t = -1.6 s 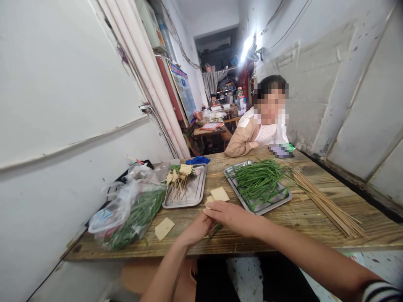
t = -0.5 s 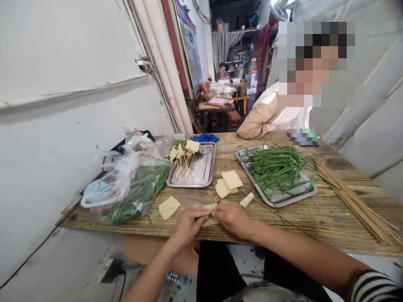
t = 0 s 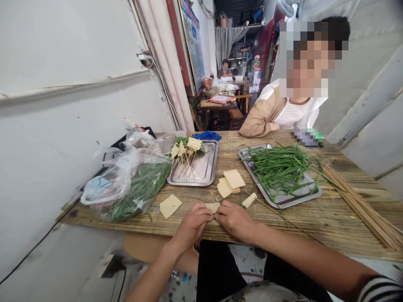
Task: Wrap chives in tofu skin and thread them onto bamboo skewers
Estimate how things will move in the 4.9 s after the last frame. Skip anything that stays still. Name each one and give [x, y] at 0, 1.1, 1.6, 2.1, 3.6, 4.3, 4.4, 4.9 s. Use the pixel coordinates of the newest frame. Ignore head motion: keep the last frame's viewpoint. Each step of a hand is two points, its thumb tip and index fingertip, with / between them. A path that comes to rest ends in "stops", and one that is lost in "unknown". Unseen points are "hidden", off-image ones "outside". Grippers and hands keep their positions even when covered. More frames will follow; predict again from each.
tofu skin sheet: [212, 208] [210, 213] [210, 212] [207, 214] stops
left hand: [211, 219]/[218, 221] [210, 222]/[215, 224] [211, 220]/[215, 221] [207, 227]/[210, 221] [204, 226]/[208, 221] [205, 222]/[207, 225] [205, 221]/[207, 223] [202, 222]/[206, 222]
right hand: [217, 220]/[220, 223] [215, 218]/[216, 219] [213, 225]/[215, 224] [211, 223]/[219, 224] [211, 219]/[211, 221] [210, 220]/[215, 220] stops

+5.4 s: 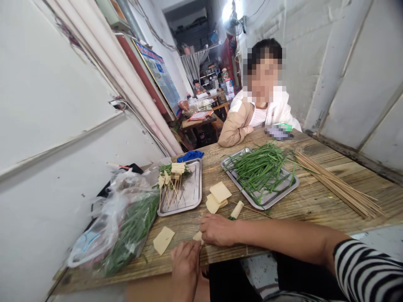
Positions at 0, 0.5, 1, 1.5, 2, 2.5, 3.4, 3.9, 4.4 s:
tofu skin sheet: [198, 237] [200, 236] [200, 235] [200, 234] [199, 232] [208, 228] [204, 227] stops
bamboo skewer with tofu-chive roll: [237, 210] [237, 210] [237, 210] [237, 210] [237, 210] [243, 209] [213, 242] [215, 238] [216, 237]
left hand: [201, 246]/[205, 243] [198, 246]/[202, 238] [199, 241]/[202, 238] [197, 243]/[202, 236] [199, 236]/[201, 229] [202, 236]/[204, 231] stops
right hand: [207, 242]/[213, 239] [207, 238]/[212, 237] [205, 241]/[209, 239] [205, 233]/[209, 233] [202, 236]/[207, 235] [253, 210]/[253, 212] [226, 236]/[227, 242] [228, 232]/[230, 236] [228, 233]/[229, 236]

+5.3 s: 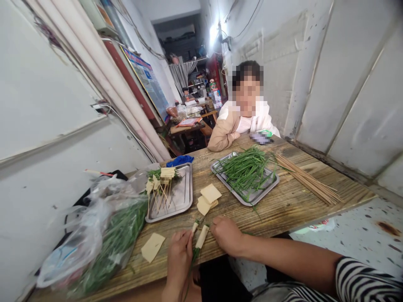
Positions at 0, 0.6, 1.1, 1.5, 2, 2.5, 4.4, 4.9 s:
tofu skin sheet: [195, 228] [194, 229] [194, 231] [225, 213] [230, 203] stops
bamboo skewer with tofu-chive roll: [202, 237] [197, 235] [196, 234] [227, 215] [234, 205] stops
left hand: [192, 234]/[197, 234] [192, 234]/[197, 234] [197, 237]/[197, 231] [225, 219]/[227, 211] [225, 217]/[223, 207] [204, 227]/[202, 218] unknown
right hand: [215, 229]/[215, 234] [205, 228]/[207, 232] [205, 229]/[206, 232] [235, 214]/[237, 218] [218, 197]/[218, 197] [216, 191]/[215, 193] [251, 169]/[253, 172] [245, 168]/[244, 169]

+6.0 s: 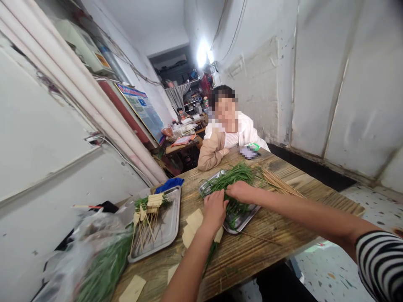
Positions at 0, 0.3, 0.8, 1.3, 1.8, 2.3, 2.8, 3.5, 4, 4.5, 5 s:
small bunch of chives: [227, 195] [229, 191] [231, 182] [227, 178] [221, 196] [199, 215] [182, 245] [178, 268] [175, 283] [175, 285] [175, 290]
left hand: [225, 201]/[225, 194] [229, 192]/[229, 196] [232, 183]/[232, 192] [223, 175]/[229, 177] [222, 186]/[227, 192] [199, 220]/[202, 225] [182, 249]/[178, 260] [163, 291]/[172, 280] [167, 289]/[178, 280] [168, 294]/[176, 281] [165, 301]/[173, 290]
right hand: [232, 195]/[230, 196] [234, 191]/[234, 193] [234, 185]/[234, 188] [221, 175]/[226, 178] [218, 185]/[223, 186] [197, 209]/[204, 208] [191, 245]/[187, 243] [175, 282]/[180, 283] [179, 288]/[183, 284] [179, 289]/[183, 284] [180, 289]/[186, 289]

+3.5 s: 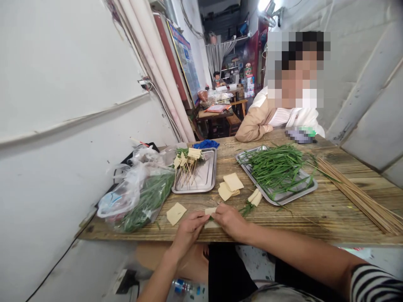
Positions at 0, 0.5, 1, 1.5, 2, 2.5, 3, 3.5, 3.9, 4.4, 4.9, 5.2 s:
tofu skin sheet: [210, 213] [211, 212] [211, 213] [210, 217] [209, 221] [209, 221] [210, 222] [210, 221] [210, 225] [208, 224] stops
small bunch of chives: [220, 211] [212, 220] [212, 221] [213, 225] [211, 229] [210, 229] [201, 234] hidden hidden hidden hidden hidden
left hand: [205, 221]/[212, 217] [207, 222]/[215, 219] [209, 225]/[215, 219] [206, 228]/[213, 224] [208, 232]/[211, 229] [206, 227]/[209, 221] [212, 229]/[213, 228] [212, 228]/[215, 230] [207, 228]/[212, 223] [210, 230]/[211, 231] stops
right hand: [213, 219]/[215, 222] [215, 225]/[218, 224] [214, 226]/[217, 223] [216, 226]/[220, 228] [216, 229]/[217, 231] [215, 227]/[213, 230] [214, 228]/[213, 229] [216, 230]/[216, 230] [213, 230]/[216, 230] [213, 231]/[219, 230] [212, 230]/[219, 229] [212, 224]/[214, 228]

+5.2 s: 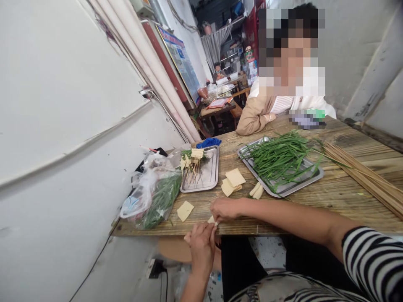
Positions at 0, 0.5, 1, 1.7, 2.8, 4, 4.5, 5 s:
tofu skin sheet: [254, 190] [254, 190] [254, 190] [254, 190] [254, 190] [254, 190] [221, 219] [223, 218]
bamboo skewer with tofu-chive roll: [258, 192] [258, 192] [258, 192] [258, 192] [258, 192] [258, 193] [225, 221] [228, 221]
tofu skin sheet: [212, 221] [212, 220] [212, 222] [212, 220] [211, 220] [214, 212] stops
left hand: [214, 225]/[216, 225] [214, 223]/[216, 225] [215, 233]/[218, 224] [213, 226]/[215, 224] [210, 220]/[210, 219] [212, 218]/[213, 217] unknown
right hand: [217, 219]/[219, 222] [217, 225]/[223, 224] [217, 221]/[217, 222] [216, 221]/[220, 220] [214, 221]/[217, 219] [293, 201]/[292, 205] [260, 220]/[263, 230] [260, 223]/[261, 232]

